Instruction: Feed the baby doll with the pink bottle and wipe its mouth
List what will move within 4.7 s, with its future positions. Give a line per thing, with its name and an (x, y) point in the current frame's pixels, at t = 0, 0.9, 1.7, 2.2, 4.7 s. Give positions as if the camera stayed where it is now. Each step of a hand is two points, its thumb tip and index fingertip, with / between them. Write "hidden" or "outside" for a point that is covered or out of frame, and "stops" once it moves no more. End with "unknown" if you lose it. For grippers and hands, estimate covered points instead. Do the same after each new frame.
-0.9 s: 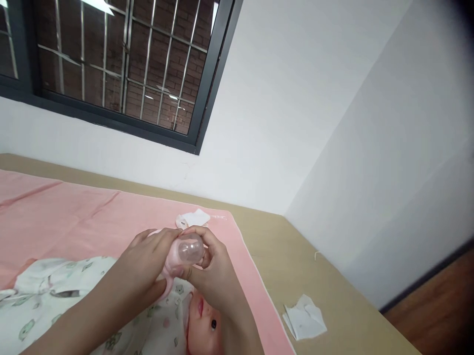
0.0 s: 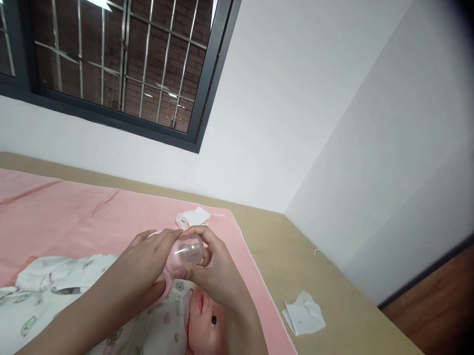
pink baby bottle: (167, 257) (168, 262) (166, 270) (148, 250) hidden
clear bottle cap: (191, 250) (191, 252) (194, 259) (233, 230) (232, 251)
right hand: (170, 282)/(183, 237) (170, 282)/(180, 240) (174, 289)/(180, 245) (226, 238)/(232, 216) (225, 247)/(237, 243)

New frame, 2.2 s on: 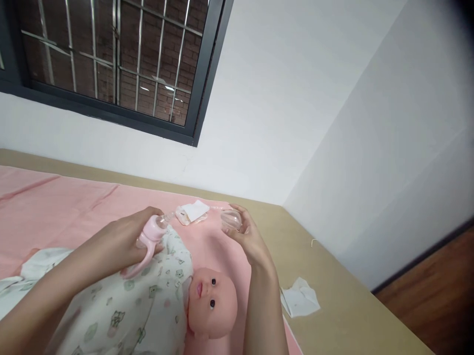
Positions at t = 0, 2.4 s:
clear bottle cap: (231, 220) (231, 241)
right hand: (224, 228)/(230, 207) (224, 238)/(236, 234)

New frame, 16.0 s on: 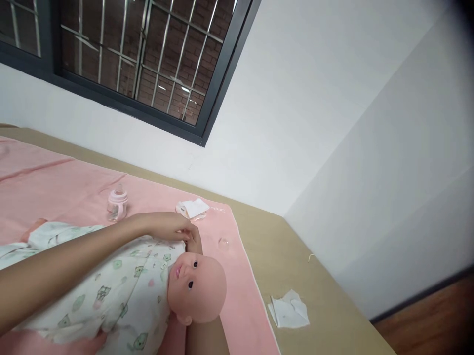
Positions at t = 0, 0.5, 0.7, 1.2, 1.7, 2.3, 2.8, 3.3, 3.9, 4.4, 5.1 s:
baby doll in white onesie: (118, 286) (123, 295) (123, 296) (123, 296) (122, 288) stops
white tissue: (196, 207) (196, 207) (196, 207) (196, 207) (196, 207) (197, 208) (194, 220) (195, 233) (194, 247) (185, 264) (176, 293)
left hand: (188, 239)/(193, 245) (217, 249)/(206, 268) (219, 250)/(208, 264) (215, 262)/(209, 285) (191, 233)/(191, 233) (184, 228)/(193, 218) (184, 212)/(195, 209) (173, 221)/(186, 223) (192, 247)/(194, 239) (185, 253)/(186, 253) (178, 275)/(168, 268)

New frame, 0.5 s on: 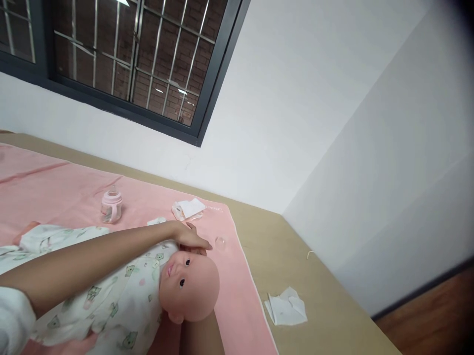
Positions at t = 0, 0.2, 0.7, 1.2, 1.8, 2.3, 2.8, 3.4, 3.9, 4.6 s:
white tissue: (192, 207) (192, 207) (192, 207) (192, 207) (192, 207) (187, 218) (186, 230) (180, 242) (169, 258) (163, 289)
left hand: (211, 247)/(200, 267) (213, 248)/(202, 262) (210, 260)/(204, 283) (186, 232)/(187, 232) (179, 227)/(189, 217) (177, 211)/(189, 208) (164, 219)/(178, 221) (182, 243)/(185, 236) (172, 248)/(174, 249) (169, 273)/(159, 266)

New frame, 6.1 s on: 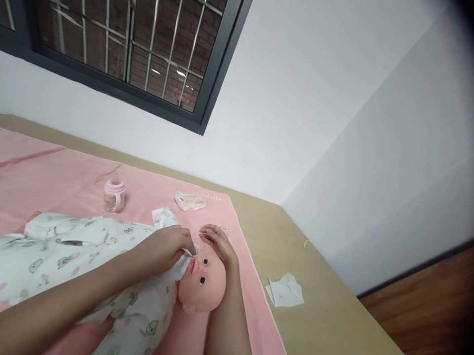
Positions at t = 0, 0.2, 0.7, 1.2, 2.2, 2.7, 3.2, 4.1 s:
white tissue: (181, 264) (182, 263) (183, 267) (184, 263) (181, 275) (180, 269) (182, 259) (183, 267)
left hand: (174, 248)/(194, 258) (177, 247)/(193, 254) (169, 262)/(190, 279) (169, 260)/(187, 274) (173, 269)/(187, 285) (163, 261)/(179, 277) (163, 254)/(174, 266) (170, 262)/(181, 275)

